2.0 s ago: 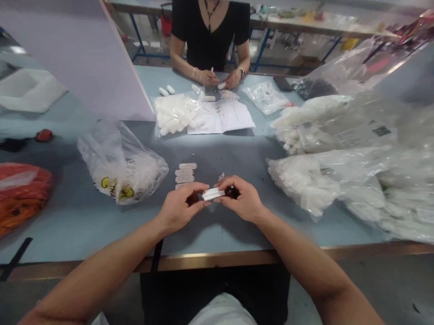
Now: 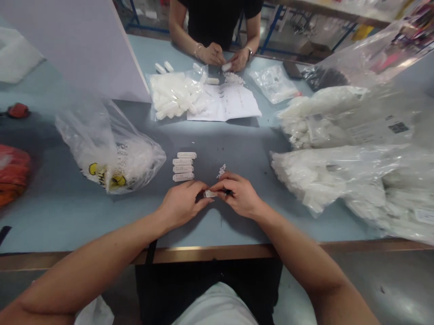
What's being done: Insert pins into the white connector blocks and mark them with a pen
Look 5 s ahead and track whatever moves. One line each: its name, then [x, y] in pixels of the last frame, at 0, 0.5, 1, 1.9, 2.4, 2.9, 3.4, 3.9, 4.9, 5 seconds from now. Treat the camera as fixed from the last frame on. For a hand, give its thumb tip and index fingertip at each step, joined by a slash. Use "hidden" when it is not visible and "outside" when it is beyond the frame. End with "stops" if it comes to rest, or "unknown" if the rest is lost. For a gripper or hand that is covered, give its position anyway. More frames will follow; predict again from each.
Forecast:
thin black pen-like tool: [229, 192] [227, 195] [226, 189] [229, 177] [237, 178] [227, 193] [224, 201] [227, 191] [243, 172] [240, 174]
right hand: [218, 191]/[211, 193] [219, 193]/[211, 195] [214, 197]/[216, 196] [231, 179]/[226, 179] [230, 177]/[226, 177] [225, 192]/[212, 189] [221, 192]/[210, 192] [223, 195]/[211, 189] [230, 172]/[228, 172] [230, 174]/[228, 175]

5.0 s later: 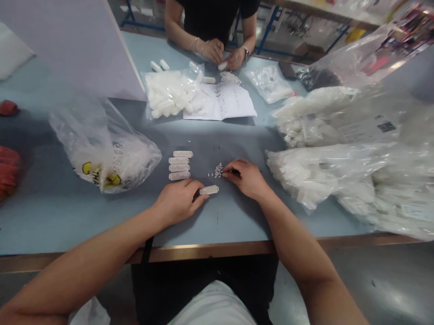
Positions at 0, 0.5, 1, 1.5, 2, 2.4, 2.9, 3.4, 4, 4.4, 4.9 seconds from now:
thin black pen-like tool: [235, 172] [226, 175] [224, 186] [221, 191] [224, 183] [230, 172] [231, 171] [234, 170] [227, 184] stops
right hand: [225, 173]/[224, 173] [230, 178]/[222, 176] [224, 185]/[214, 188] [221, 188]/[213, 191] [213, 189]/[215, 187] [224, 172]/[222, 172] [226, 171]/[224, 171] [233, 172]/[228, 170] [218, 188]/[214, 189] [215, 190]/[214, 191] [218, 193]/[216, 193]

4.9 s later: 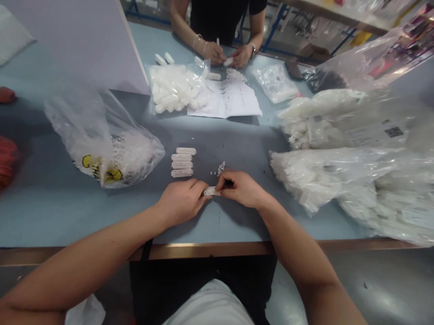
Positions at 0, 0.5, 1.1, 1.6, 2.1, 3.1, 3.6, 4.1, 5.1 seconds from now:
thin black pen-like tool: [229, 183] [229, 186] [221, 189] [231, 185] [223, 189] [230, 182] [234, 173] [217, 173] [223, 185]
right hand: [220, 192]/[219, 192] [223, 192]/[219, 192] [224, 188]/[218, 190] [229, 188]/[221, 186] [222, 188]/[216, 189] [220, 188]/[219, 187] [225, 172]/[221, 171] [222, 172]/[216, 173] [220, 185]/[215, 186]

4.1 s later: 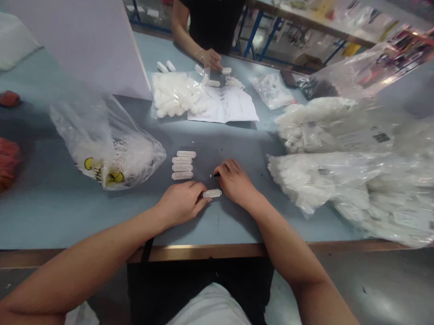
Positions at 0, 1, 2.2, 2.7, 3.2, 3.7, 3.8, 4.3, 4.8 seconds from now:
thin black pen-like tool: [216, 175] [223, 188] [228, 175] [226, 187] [227, 187] [224, 188] [224, 189] [227, 186] [239, 173]
right hand: [221, 175]/[216, 176] [219, 187]/[215, 188] [220, 179]/[219, 178] [224, 191]/[219, 191] [227, 190]/[221, 189] [224, 189]/[217, 190] [224, 190]/[217, 191] [220, 191]/[219, 191] [228, 173]/[227, 174]

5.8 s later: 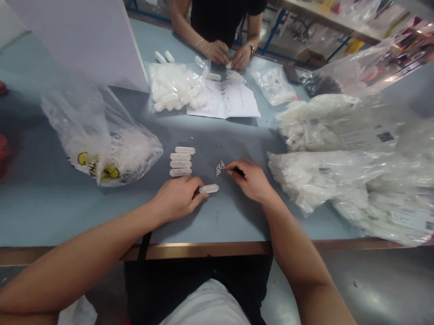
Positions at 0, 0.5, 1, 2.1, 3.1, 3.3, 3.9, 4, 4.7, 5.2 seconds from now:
thin black pen-like tool: [239, 172] [230, 182] [229, 183] [225, 179] [233, 168] [234, 174] [221, 186] stops
right hand: [231, 171]/[225, 171] [221, 187]/[218, 187] [222, 189]/[218, 188] [215, 184]/[217, 185] [228, 169]/[228, 168] [225, 177]/[222, 174] [225, 184]/[216, 187] [225, 183]/[216, 186] [222, 185]/[214, 187] [222, 186]/[216, 188]

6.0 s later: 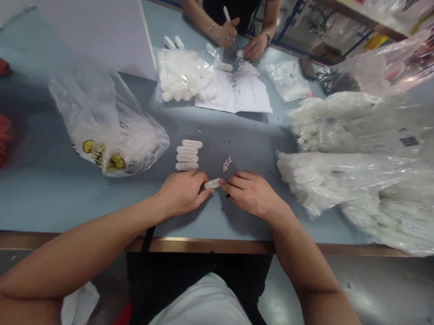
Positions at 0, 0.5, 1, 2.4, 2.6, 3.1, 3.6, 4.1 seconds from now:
thin black pen-like tool: [228, 195] [242, 171] [238, 165] [225, 184] [225, 184] [223, 185] [223, 185] [227, 183]
right hand: [229, 191]/[219, 184] [240, 169]/[233, 167] [234, 164]/[231, 163] [225, 184]/[221, 185] [225, 183]/[220, 185] [228, 183]/[219, 184] [226, 184]/[218, 183] [229, 182]/[221, 182]

